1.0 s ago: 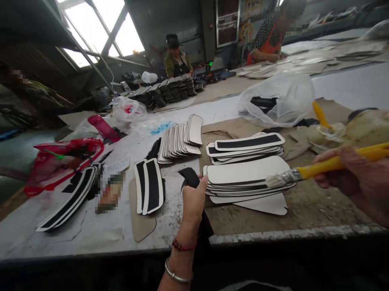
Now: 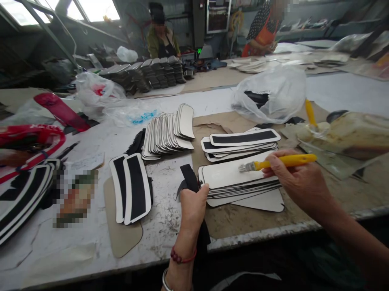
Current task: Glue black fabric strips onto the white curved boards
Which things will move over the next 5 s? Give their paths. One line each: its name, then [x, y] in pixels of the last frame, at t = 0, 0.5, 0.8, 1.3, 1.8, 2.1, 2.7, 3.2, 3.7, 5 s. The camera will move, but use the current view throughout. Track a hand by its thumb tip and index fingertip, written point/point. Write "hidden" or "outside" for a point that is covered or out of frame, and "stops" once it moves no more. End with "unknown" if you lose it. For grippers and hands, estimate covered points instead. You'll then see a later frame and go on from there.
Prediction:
yellow-handled glue brush: [278, 162] [289, 162] [342, 159] [297, 154] [332, 225] [314, 214] [316, 213] [305, 203] [318, 201] [300, 238]
bunch of black fabric strips: [192, 190] [191, 189] [191, 189] [192, 190] [189, 250] [189, 238] [181, 242] [191, 253] [196, 247] hidden
white curved board: [240, 172] [240, 172] [240, 172] [246, 166] [265, 231] [255, 220] [253, 232] [264, 234] [262, 223] [274, 240]
white curved board: hidden hidden hidden hidden [241, 173] [241, 173] [238, 173] [237, 170] [233, 169] [239, 175]
stack of white curved boards: [241, 183] [241, 183] [241, 183] [241, 183] [241, 183] [241, 183] [242, 180] [239, 179] [236, 176] [245, 186]
left hand: [207, 184]/[205, 184] [208, 185]/[206, 186] [207, 185]/[205, 187] [208, 185]/[203, 180] [212, 244]/[211, 270] [211, 232]/[214, 261] [204, 241]/[201, 268] [217, 250]/[219, 279] [218, 238]/[222, 264] unknown
right hand: [266, 155]/[266, 160] [283, 159]/[282, 160] [328, 153]/[324, 153] [281, 153]/[283, 155] [303, 215]/[310, 224] [286, 204]/[302, 215] [275, 195]/[292, 208] [275, 186]/[285, 197] [282, 181]/[289, 194] [284, 241]/[275, 239]

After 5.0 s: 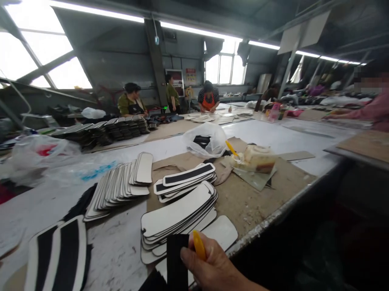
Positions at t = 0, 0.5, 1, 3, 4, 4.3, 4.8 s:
yellow-handled glue brush: [200, 249] [243, 203] [209, 288] [233, 220] [227, 221] stops
bunch of black fabric strips: hidden hidden outside [135, 287] outside outside outside
white curved board: [210, 241] [210, 241] [210, 241] [193, 252] [193, 253] [189, 250] [194, 250]
black fabric strip: [177, 260] [228, 221] outside [198, 255] [200, 259] [198, 254] [202, 255]
right hand: [180, 253]/[191, 259] [217, 197]/[221, 210] outside [226, 231]/[230, 236] [222, 228]/[226, 227] unknown

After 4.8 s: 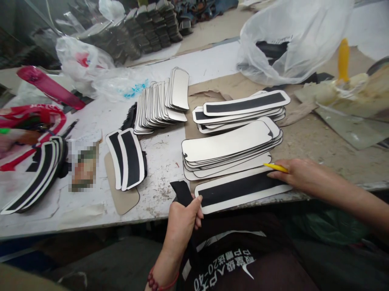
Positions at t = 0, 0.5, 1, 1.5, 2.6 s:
yellow-handled glue brush: [280, 168] [278, 168] [295, 162] [323, 183] [290, 178]
bunch of black fabric strips: [183, 198] [183, 195] [183, 195] [180, 197] [118, 207]
white curved board: [240, 188] [240, 189] [243, 189] [246, 193] [193, 165]
black fabric strip: [240, 188] [239, 189] [241, 189] [244, 191] [197, 164]
left hand: [202, 195]/[201, 217] [202, 194]/[202, 218] [203, 194]/[202, 217] [201, 195]/[197, 219] [145, 196]/[132, 228]
right hand: [270, 173]/[270, 173] [270, 173]/[273, 174] [285, 167]/[292, 166] [284, 172]/[300, 182] [262, 152]/[258, 167]

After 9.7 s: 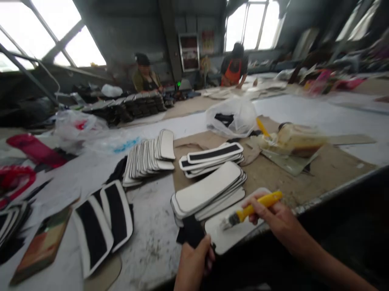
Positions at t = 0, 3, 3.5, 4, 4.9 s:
yellow-handled glue brush: [251, 210] hidden hidden [284, 198] [223, 220]
bunch of black fabric strips: [192, 234] hidden hidden [177, 260] [186, 243]
white curved board: [238, 222] [262, 199] [262, 199] [262, 199] [252, 216]
black fabric strip: hidden hidden hidden [276, 218] [245, 222]

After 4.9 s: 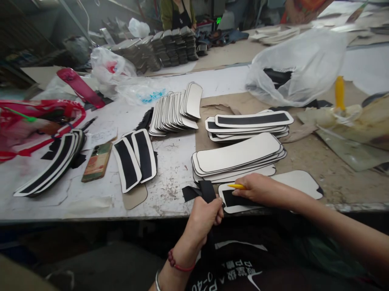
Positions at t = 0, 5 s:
yellow-handled glue brush: [240, 187] [309, 147]
bunch of black fabric strips: [201, 194] [174, 164]
white curved board: [270, 192] [128, 152]
black fabric strip: [267, 196] [128, 152]
left hand: [223, 199]/[222, 214] [195, 165]/[185, 171]
right hand: [234, 193]/[241, 198] [286, 143]/[285, 152]

